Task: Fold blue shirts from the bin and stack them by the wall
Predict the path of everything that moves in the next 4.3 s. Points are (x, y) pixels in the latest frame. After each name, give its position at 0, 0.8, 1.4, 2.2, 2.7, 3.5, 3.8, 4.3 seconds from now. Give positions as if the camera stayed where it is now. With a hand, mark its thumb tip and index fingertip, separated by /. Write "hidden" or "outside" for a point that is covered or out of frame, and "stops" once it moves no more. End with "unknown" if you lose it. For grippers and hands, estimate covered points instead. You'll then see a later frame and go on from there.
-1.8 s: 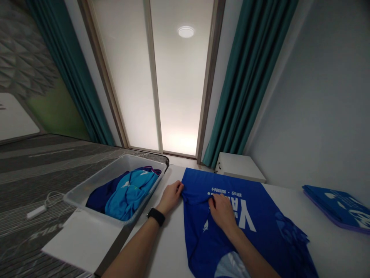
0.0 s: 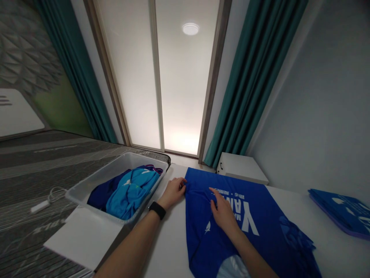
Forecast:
left hand: (185, 187)/(187, 184) (183, 186)/(187, 185) (183, 186)/(187, 186) (183, 186)/(187, 185) (182, 183)/(186, 183) (186, 188)/(188, 186) (187, 191)/(189, 192) (185, 251)/(186, 241)
right hand: (214, 200)/(210, 189) (217, 200)/(212, 195) (203, 244)/(193, 239) (188, 244)/(186, 250) (198, 242)/(186, 241) (197, 244)/(185, 244) (201, 236)/(192, 240) (203, 233)/(194, 236)

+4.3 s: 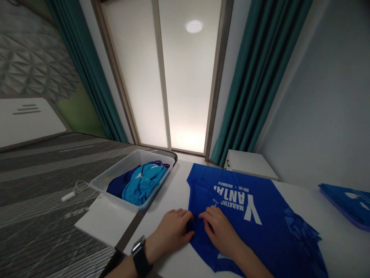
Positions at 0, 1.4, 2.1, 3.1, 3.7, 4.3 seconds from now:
left hand: (191, 234)/(192, 226) (192, 217)/(195, 200) (201, 203)/(199, 188) (189, 227)/(195, 192) (196, 221)/(197, 190) (196, 203)/(197, 188)
right hand: (207, 220)/(199, 222) (221, 206)/(216, 208) (226, 200)/(223, 201) (224, 200)/(222, 205) (222, 200)/(221, 205) (214, 189)/(210, 189)

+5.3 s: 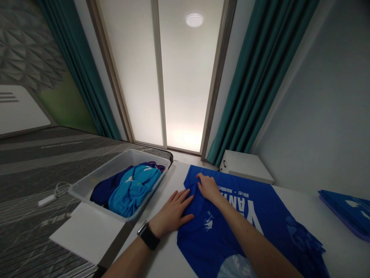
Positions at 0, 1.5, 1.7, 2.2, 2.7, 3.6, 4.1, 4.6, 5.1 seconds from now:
right hand: (199, 181)/(197, 178) (191, 201)/(190, 187) (195, 198)/(195, 186) (197, 197)/(197, 184) (200, 195)/(200, 183) (211, 190)/(209, 180) (204, 195)/(203, 183) (204, 195)/(203, 183) (206, 193)/(207, 183)

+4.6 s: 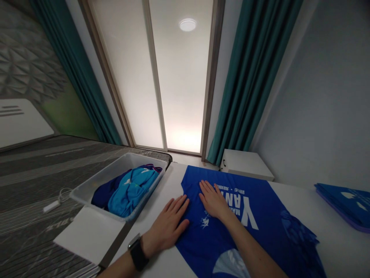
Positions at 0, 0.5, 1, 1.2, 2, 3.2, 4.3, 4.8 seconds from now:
blue Yantai Marathon T-shirt: (239, 215) (239, 216) (231, 218) (233, 220) (234, 228) (227, 228) (229, 223) (231, 224)
left hand: (186, 219)/(190, 200) (183, 216)/(187, 198) (185, 224)/(193, 205) (184, 225)/(193, 207) (179, 234)/(189, 215) (270, 238)/(273, 239) (283, 239)/(290, 249) (284, 240)/(291, 249)
right hand: (200, 193)/(199, 183) (201, 192)/(203, 182) (236, 228)/(234, 208) (242, 240)/(241, 217) unknown

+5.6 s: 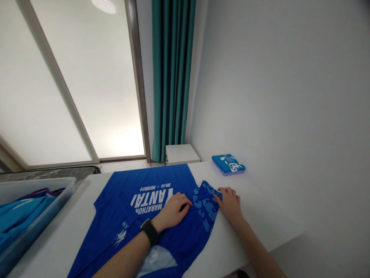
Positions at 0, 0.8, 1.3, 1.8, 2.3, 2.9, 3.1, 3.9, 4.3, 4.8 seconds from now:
left hand: (189, 205)/(193, 208) (191, 205)/(195, 203) (183, 195)/(184, 190) (184, 202)/(186, 202) (180, 198)/(184, 199) (183, 198)/(183, 191) (180, 199)/(183, 190) (177, 198)/(181, 195) (177, 198)/(179, 195) (189, 187)/(189, 185)
right hand: (216, 195)/(218, 191) (213, 191)/(212, 184) (195, 204)/(188, 201) (207, 202)/(196, 194) (196, 200)/(193, 193) (190, 185)/(188, 182) (198, 181)/(192, 180) (198, 187)/(195, 187) (200, 186)/(192, 184) (195, 187)/(194, 187)

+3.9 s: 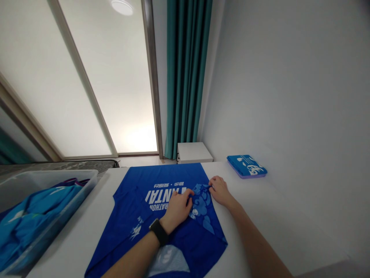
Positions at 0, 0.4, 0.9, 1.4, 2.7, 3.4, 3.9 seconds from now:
left hand: (190, 197)/(195, 195) (190, 197)/(192, 194) (203, 187)/(202, 185) (199, 185)/(202, 183) (196, 184)/(199, 180) (185, 217)/(187, 214) (183, 203)/(185, 205)
right hand: (212, 188)/(208, 187) (214, 187)/(206, 185) (209, 187)/(208, 187) (210, 187)/(208, 187) (213, 197)/(209, 190) (217, 233)/(219, 218) (218, 240)/(220, 223)

